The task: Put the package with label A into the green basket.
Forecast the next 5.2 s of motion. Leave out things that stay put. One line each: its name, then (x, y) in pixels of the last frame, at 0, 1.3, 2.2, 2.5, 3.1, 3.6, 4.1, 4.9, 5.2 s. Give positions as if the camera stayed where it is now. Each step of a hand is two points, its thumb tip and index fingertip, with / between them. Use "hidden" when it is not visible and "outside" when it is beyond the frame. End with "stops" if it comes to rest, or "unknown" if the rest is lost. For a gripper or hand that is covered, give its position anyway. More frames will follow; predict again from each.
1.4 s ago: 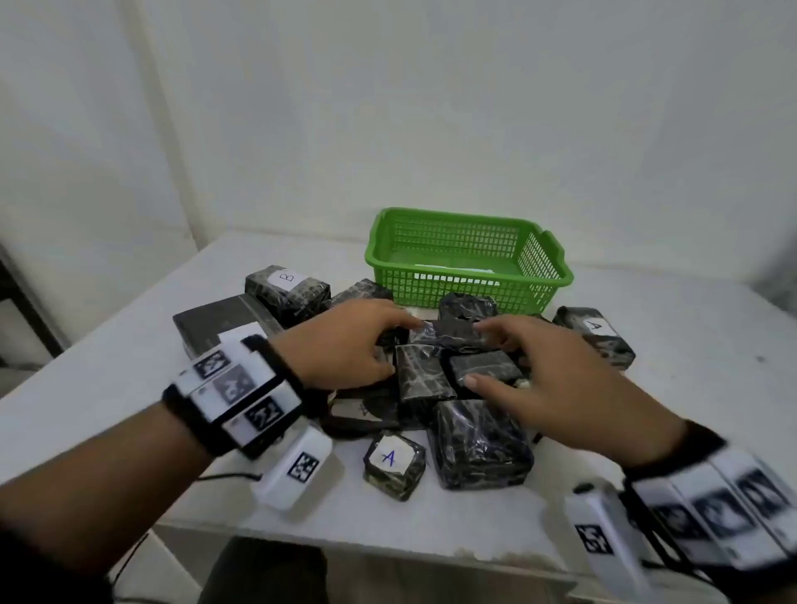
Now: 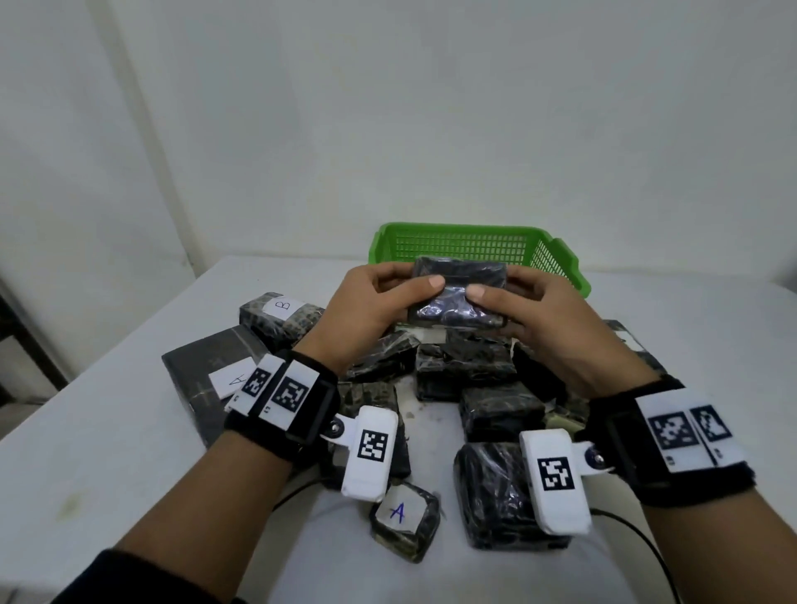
black wrapped box labeled A: (457, 293) (460, 300) (479, 308) (474, 308) (471, 316) (472, 304) (480, 316) (479, 319) (479, 301)
left hand: (440, 283)/(439, 281) (436, 333)/(429, 272) (461, 323)/(454, 290) (449, 333)/(443, 276) (450, 313)/(451, 280) (455, 322)/(445, 278) (478, 325)/(454, 286) (463, 340)/(464, 281) (453, 348)/(448, 280)
right hand: (473, 295)/(467, 281) (490, 286)/(466, 305) (482, 304)/(495, 273) (499, 307)/(490, 286) (484, 308)/(490, 285) (489, 314)/(496, 273) (498, 314)/(507, 287) (497, 309)/(494, 269) (523, 273)/(476, 283)

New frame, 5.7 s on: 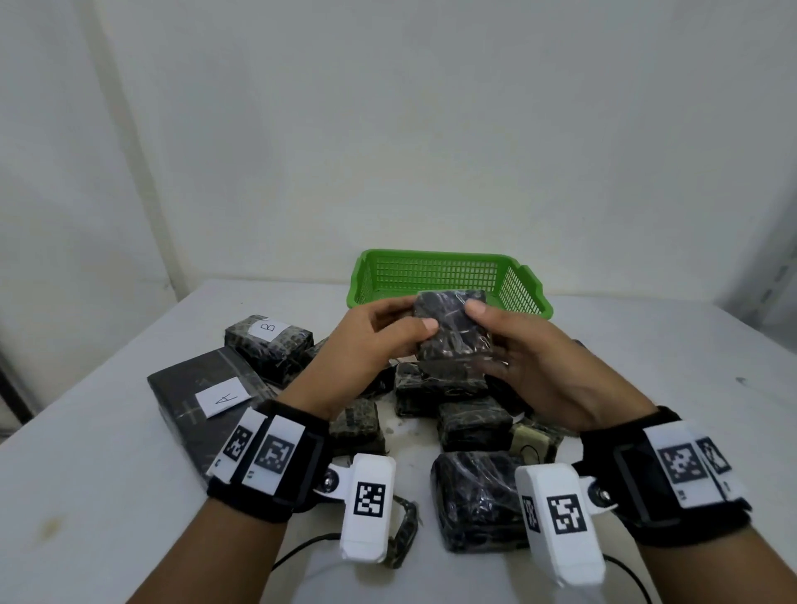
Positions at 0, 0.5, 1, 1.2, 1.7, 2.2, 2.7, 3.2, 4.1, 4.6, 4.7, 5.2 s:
black wrapped box labeled A: (452, 326) (452, 320) (448, 325) (447, 326) (459, 327) (468, 342) (458, 344) (458, 319) (432, 249) (407, 258) (400, 262) (384, 274)
left hand: (434, 325)/(434, 304) (445, 323)/(444, 304) (439, 366)/(427, 282) (442, 318)/(431, 288) (451, 321)/(447, 305) (458, 340)/(442, 305) (444, 365)/(441, 293) (442, 316)/(446, 312) (416, 206)/(411, 235) (369, 261)/(362, 266) (368, 261)/(366, 268) (362, 259)/(360, 258)
right hand: (465, 314)/(441, 319) (469, 327)/(455, 306) (465, 313)/(447, 322) (456, 337)/(461, 301) (477, 321)/(459, 310) (467, 350)/(466, 313) (481, 309)/(458, 311) (476, 301)/(468, 301) (433, 246)/(434, 252) (403, 255)/(413, 263) (395, 257)/(407, 265) (383, 270)/(393, 280)

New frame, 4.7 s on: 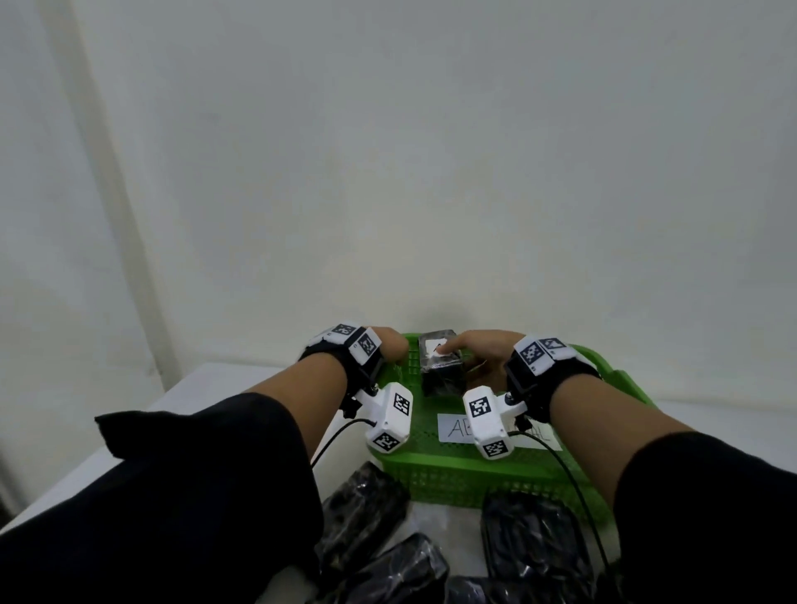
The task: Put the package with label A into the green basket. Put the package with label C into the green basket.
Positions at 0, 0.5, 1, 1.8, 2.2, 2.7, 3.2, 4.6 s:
black wrapped box labeled A: (441, 362) (418, 376) (420, 389) (420, 389) (420, 389) (420, 389) (420, 389) hidden
small package with cream C label: outside outside outside outside outside outside outside (566, 550)
left hand: (397, 356)/(393, 364) (389, 351)/(386, 355) (400, 337)/(395, 343) (474, 393)/(449, 325) (476, 570)/(458, 446) outside outside outside/(528, 475)
right hand: (434, 354)/(449, 361) (416, 366)/(430, 381) (428, 336)/(450, 344) (473, 407)/(521, 317) (509, 600)/(544, 444) outside/(662, 569) outside (554, 519)/(540, 477)

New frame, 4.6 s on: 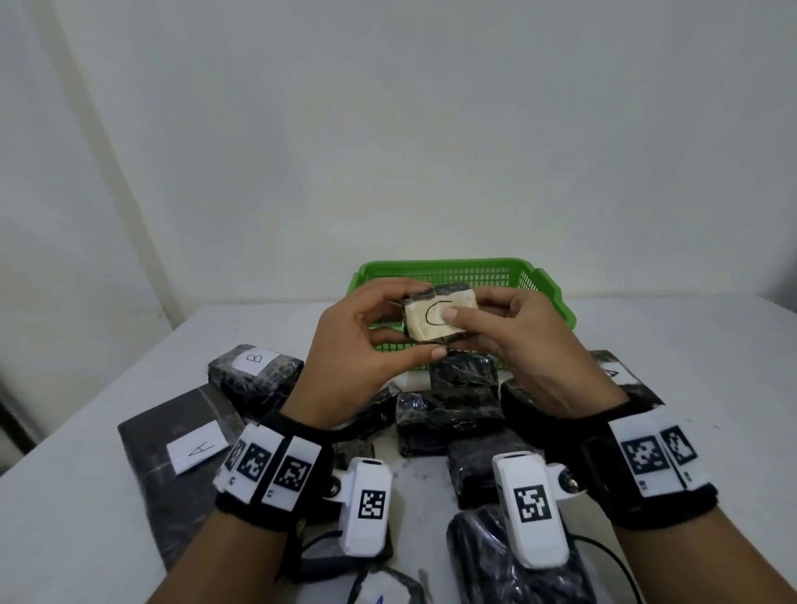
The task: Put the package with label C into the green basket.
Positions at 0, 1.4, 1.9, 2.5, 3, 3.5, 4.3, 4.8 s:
small package with cream C label: (440, 313) (433, 317) (425, 327) (418, 330) (434, 341) (430, 342) (433, 337) (437, 332)
left hand: (444, 355)/(428, 291) (426, 356)/(416, 292) (416, 356)/(421, 312) (411, 355)/(413, 312) (427, 369)/(426, 315) (418, 369)/(429, 316) (428, 368)/(426, 322) (436, 371)/(433, 311)
right hand: (444, 314)/(444, 304) (436, 334)/(439, 292) (438, 336)/(427, 318) (448, 325)/(431, 325) (439, 340)/(428, 326) (439, 345)/(432, 332) (449, 348)/(434, 332) (435, 353)/(454, 313)

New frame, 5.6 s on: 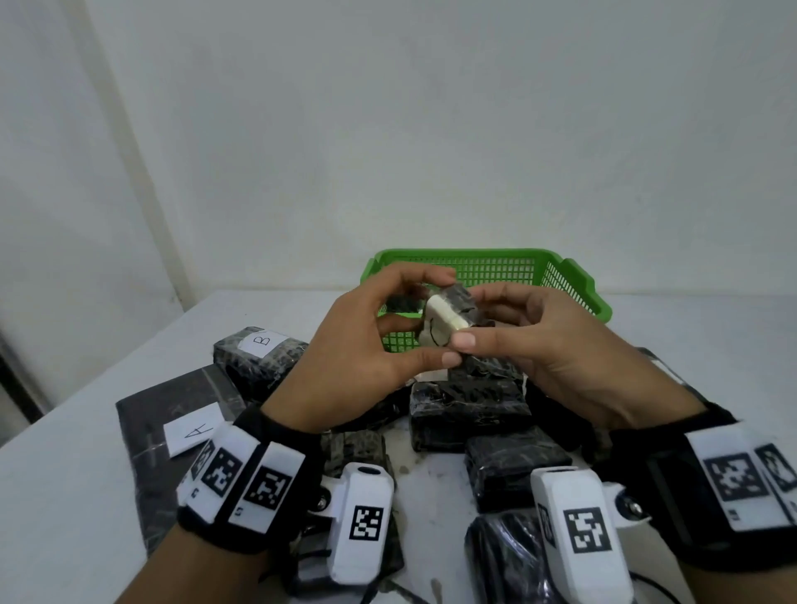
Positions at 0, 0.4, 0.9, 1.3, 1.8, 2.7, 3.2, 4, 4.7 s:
small package with cream C label: (448, 316) (444, 319) (441, 324) (440, 314) (447, 322) (451, 330) (469, 319) (461, 256) (438, 280)
left hand: (458, 357)/(451, 286) (455, 346)/(444, 293) (442, 345)/(439, 297) (447, 351)/(437, 275) (454, 354)/(448, 289) (450, 357)/(457, 311) (457, 357)/(456, 297) (391, 263)/(381, 266) (374, 265)/(368, 262)
right hand: (464, 352)/(456, 303) (456, 323)/(443, 312) (463, 319)/(448, 304) (469, 323)/(455, 287) (467, 308)/(442, 308) (479, 314)/(455, 305) (480, 313)/(456, 304) (461, 254)/(464, 255) (438, 286)/(449, 285)

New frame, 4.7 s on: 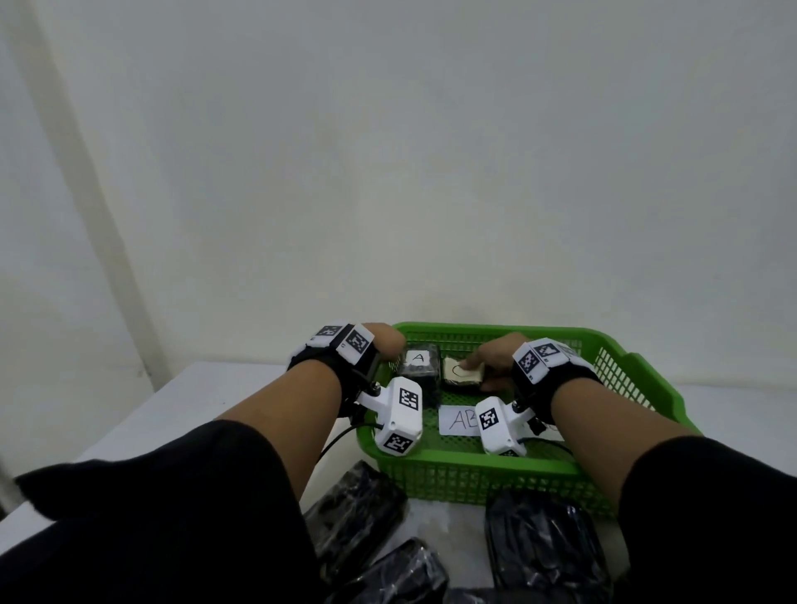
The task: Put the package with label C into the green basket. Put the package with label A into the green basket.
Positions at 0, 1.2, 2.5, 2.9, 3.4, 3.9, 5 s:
small package with blue A label: outside outside outside outside outside (503, 470) (488, 456)
left hand: (383, 347)/(375, 338) (417, 311)/(401, 261) unknown
right hand: (461, 374)/(475, 374) (468, 331)/(498, 266) outside unknown

